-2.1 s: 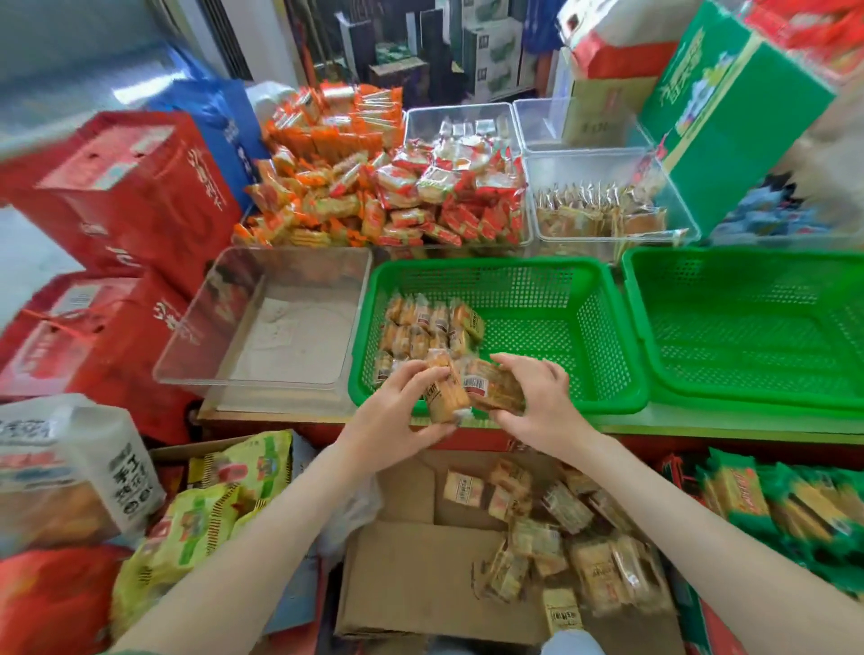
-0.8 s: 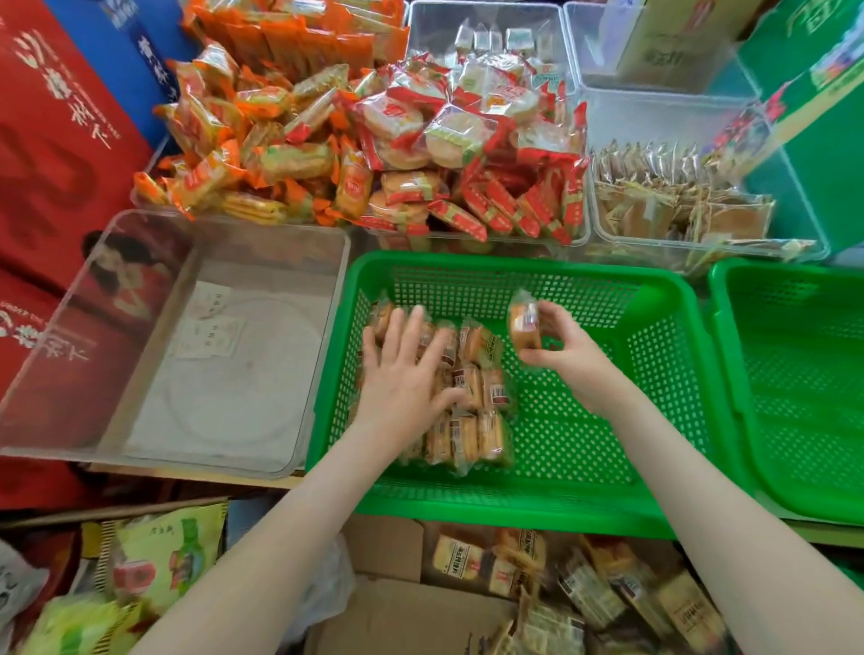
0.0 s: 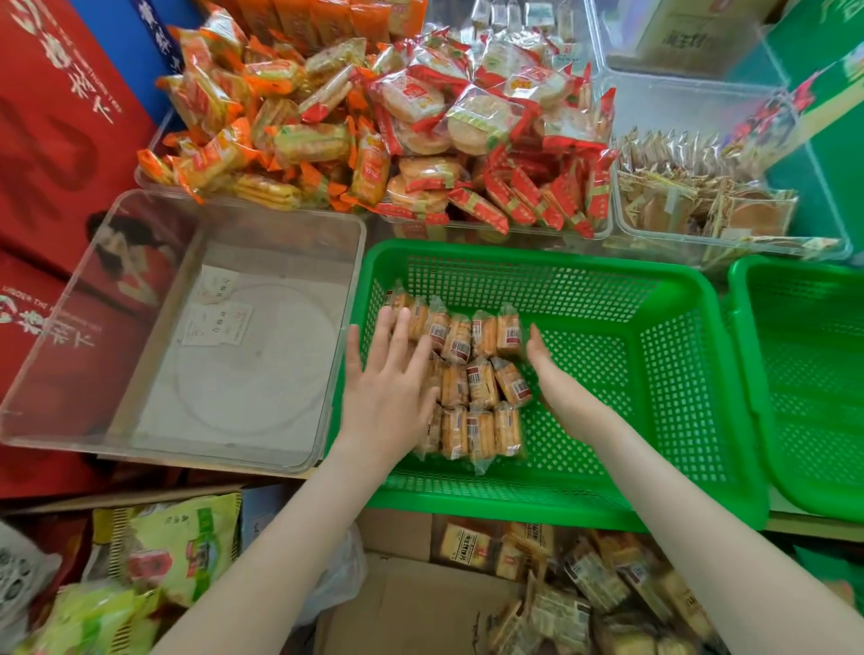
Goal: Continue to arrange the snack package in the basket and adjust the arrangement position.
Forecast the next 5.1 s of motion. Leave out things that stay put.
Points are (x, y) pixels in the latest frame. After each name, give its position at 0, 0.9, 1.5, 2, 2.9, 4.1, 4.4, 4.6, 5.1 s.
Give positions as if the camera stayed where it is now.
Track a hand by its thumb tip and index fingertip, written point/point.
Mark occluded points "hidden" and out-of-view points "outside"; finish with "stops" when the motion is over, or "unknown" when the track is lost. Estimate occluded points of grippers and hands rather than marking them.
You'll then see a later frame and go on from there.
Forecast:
clear-wrapped biscuit packet: (558, 625) (558, 625) (558, 625) (559, 636) (477, 462) (528, 395) (533, 387) stops
clear-wrapped biscuit packet: outside outside outside outside (576, 455) (552, 456) (552, 456) (539, 452) (536, 433)
left hand: (439, 382)/(425, 332) (485, 547)/(497, 510) outside/(588, 616) outside/(583, 619) (496, 525)/(463, 459) (536, 463)/(510, 364) (538, 458)/(511, 363) (529, 451)/(514, 378) (560, 551)/(551, 486)
right hand: (526, 333)/(527, 322) (571, 521)/(563, 464) outside outside/(669, 644) (565, 491)/(561, 413) (529, 413)/(519, 372) (531, 412)/(560, 369) (536, 452)/(556, 414) (595, 518)/(603, 456)

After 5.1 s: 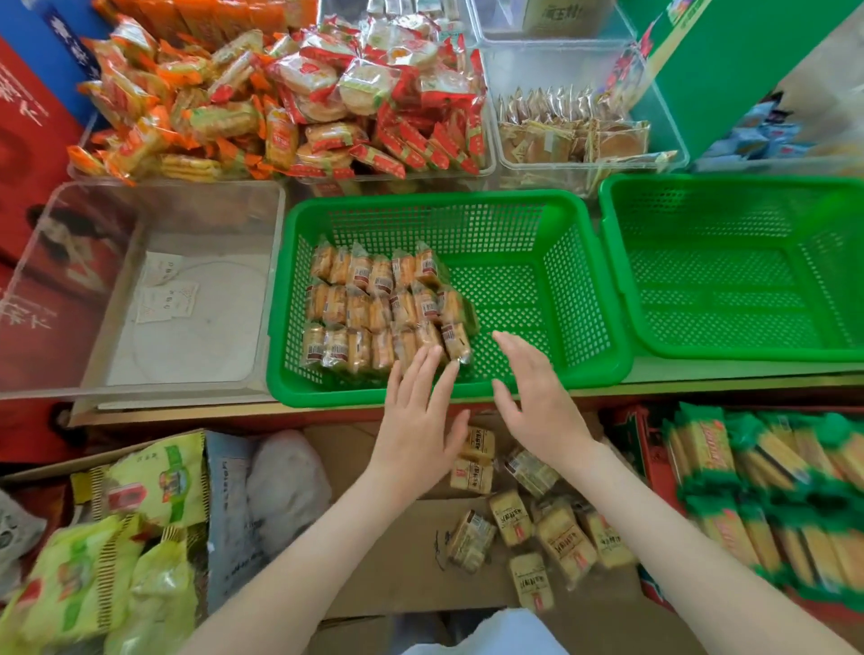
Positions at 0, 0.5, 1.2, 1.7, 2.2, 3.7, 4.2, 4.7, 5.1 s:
clear-wrapped biscuit packet: (531, 471) (531, 471) (545, 480) (473, 367) (376, 272) (478, 341) stops
clear-wrapped biscuit packet: (603, 466) (603, 466) (611, 463) (543, 355) (445, 262) stops
left hand: (465, 409)/(455, 364) (501, 492)/(542, 455) (513, 497)/(540, 465) (487, 401)/(452, 337) (393, 298)/(371, 258) (466, 357)/(451, 275) (463, 359)/(441, 273) (459, 357)/(445, 276) (461, 440)/(470, 404)
right hand: (492, 382)/(492, 332) (603, 500)/(616, 454) (610, 483)/(618, 430) (524, 391)/(542, 327) (451, 283)/(452, 251) (481, 365)/(475, 296) (448, 294)/(460, 285) (430, 323)/(461, 284) (520, 409)/(519, 362)

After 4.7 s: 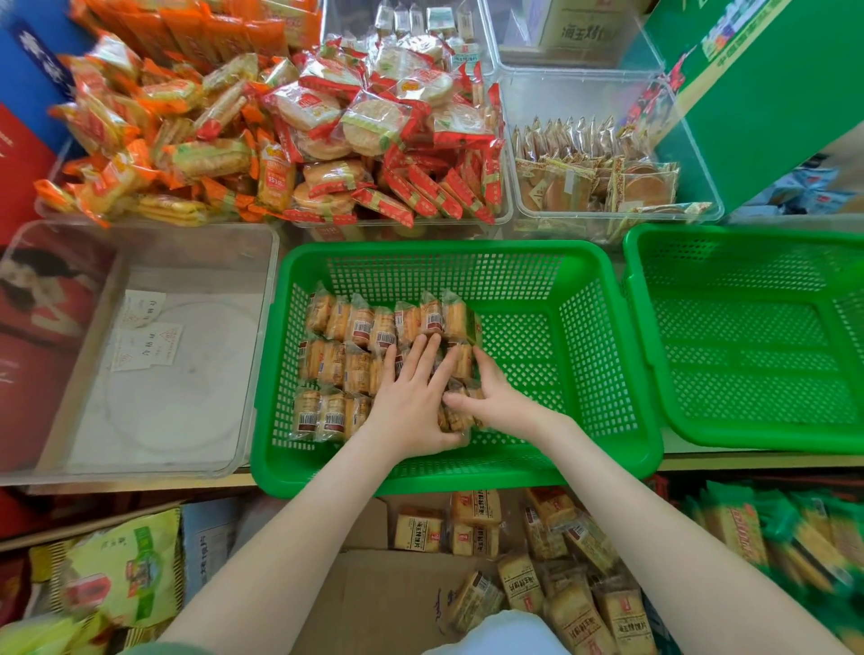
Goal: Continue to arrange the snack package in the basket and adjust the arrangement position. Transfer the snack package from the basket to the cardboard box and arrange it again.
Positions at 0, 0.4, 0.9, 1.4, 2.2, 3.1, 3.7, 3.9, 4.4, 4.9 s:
clear-wrapped biscuit packet: (473, 601) (473, 601) (478, 601) (472, 629) (399, 363) (496, 311) (480, 318) stops
clear-wrapped biscuit packet: (578, 619) (578, 619) (566, 608) (532, 600) (493, 348) (481, 358) stops
left hand: (469, 430)/(456, 339) (471, 546)/(483, 505) (489, 643)/(492, 586) outside/(485, 608) (416, 383)/(386, 338) (477, 393)/(447, 318) (469, 391)/(455, 353) (524, 533)/(535, 503) (472, 556)/(517, 513) (464, 532)/(504, 495)
right hand: (439, 393)/(473, 343) (539, 511)/(539, 456) outside/(555, 588) (548, 648)/(543, 581) (493, 375)/(490, 334) (486, 335)/(491, 289) (493, 385)/(498, 335) (591, 495)/(590, 446) (584, 576)/(580, 521) (603, 584)/(580, 519)

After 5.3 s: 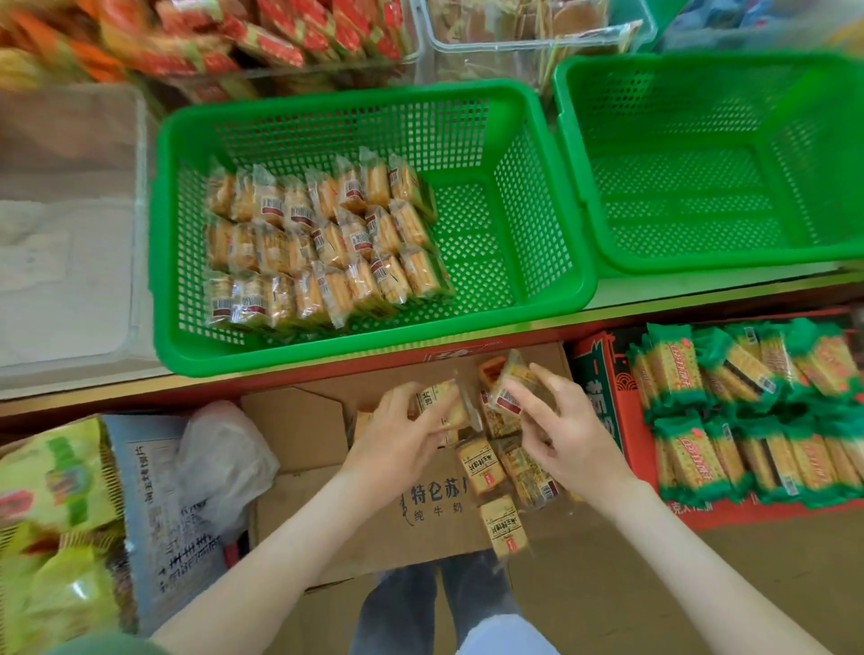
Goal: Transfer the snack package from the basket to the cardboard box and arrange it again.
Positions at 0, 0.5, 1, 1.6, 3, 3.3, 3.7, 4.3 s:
clear-wrapped biscuit packet: (443, 405) (354, 255) (355, 246) (445, 182) (444, 232) stops
clear-wrapped biscuit packet: (510, 388) (462, 214) (439, 269) (447, 282) stops
clear-wrapped biscuit packet: (504, 527) (504, 527) (504, 527) (504, 527) (504, 527) (504, 527) (499, 513) (483, 513)
left hand: (437, 435)/(451, 384) (378, 286)/(334, 227) (378, 275)/(342, 228) (432, 252)/(382, 168) (375, 397)/(377, 345) (393, 487)/(430, 439) (420, 450)/(460, 418) (415, 485)/(427, 435)
right hand: (524, 420)/(509, 376) (462, 256)/(466, 180) (466, 292)/(423, 247) (435, 216)/(434, 168) (482, 309)/(483, 261) (480, 535)/(480, 478) (488, 540)/(487, 487) (479, 542)/(493, 465)

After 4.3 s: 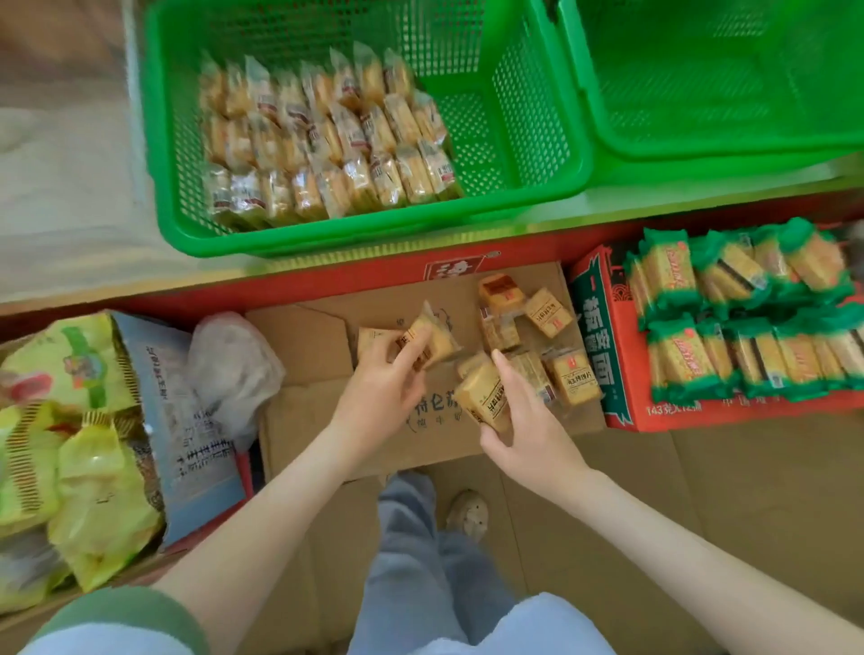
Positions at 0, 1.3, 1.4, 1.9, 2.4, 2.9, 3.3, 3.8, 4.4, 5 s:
clear-wrapped biscuit packet: (428, 119) (428, 119) (428, 119) (428, 119) (428, 119) (428, 119) (428, 119) (465, 131) (450, 105) (426, 113)
clear-wrapped biscuit packet: (429, 338) (349, 68) (350, 68) (448, 71) (480, 175) (473, 172) (483, 165) stops
clear-wrapped biscuit packet: (483, 394) (422, 99) (424, 104) (426, 83) stops
left hand: (418, 378)/(429, 329) (371, 108)/(341, 52) (371, 111)/(342, 58) (457, 130)/(439, 72) (405, 214)/(370, 110) (402, 214)/(369, 115) (435, 186)/(416, 97) (424, 143)/(403, 70) stops
right hand: (480, 421)/(492, 347) (432, 122)/(419, 71) (438, 131)/(422, 78) (445, 150)/(428, 80) (517, 173)/(471, 152) (484, 191)/(487, 191) (498, 152)/(496, 111) (472, 158)/(480, 140) (455, 112)/(446, 89) (415, 145)/(436, 99)

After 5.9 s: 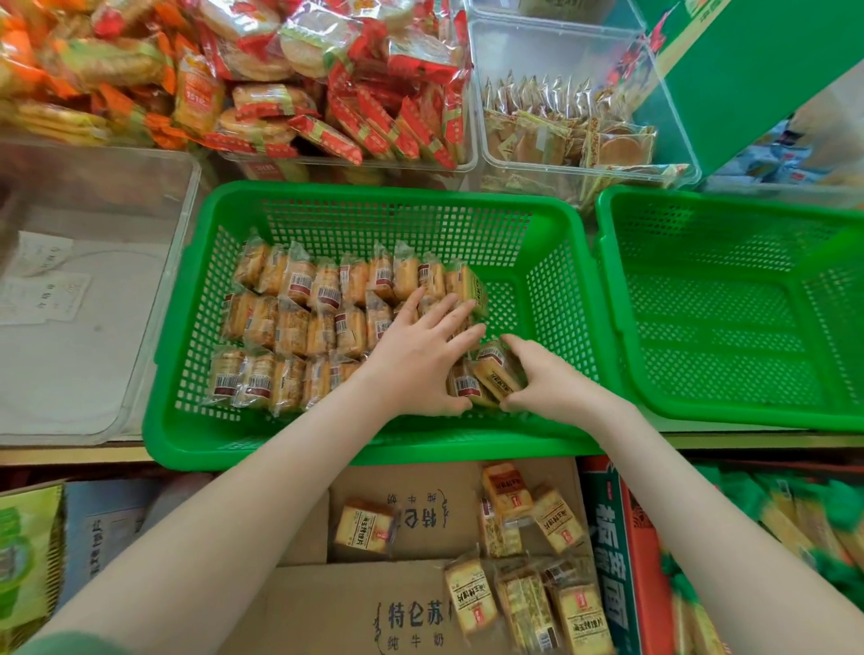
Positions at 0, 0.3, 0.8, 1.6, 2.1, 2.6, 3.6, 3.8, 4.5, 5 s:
clear-wrapped biscuit packet: (365, 528) (365, 528) (365, 528) (374, 534) (341, 546) (391, 419) (488, 279) (522, 252) (482, 276) (485, 280)
clear-wrapped biscuit packet: (471, 596) (471, 596) (471, 596) (459, 578) (415, 571) (459, 394) (485, 335) (488, 328) stops
left hand: (477, 398)/(487, 314) (479, 399)/(482, 315) (479, 395)/(475, 306) (347, 540)/(392, 498) (325, 588)/(334, 520) (418, 452)/(386, 383) (489, 321)/(468, 257) (479, 314)/(440, 244) (441, 334)/(414, 275) (470, 479)/(471, 432)
right hand: (498, 406)/(502, 325) (508, 401)/(492, 353) (478, 414)/(475, 341) outside/(456, 580) (420, 591)/(425, 513) (456, 452)/(477, 320) (474, 327)/(464, 256) (499, 284)/(512, 234) (462, 279)/(488, 255) (548, 386)/(536, 354)

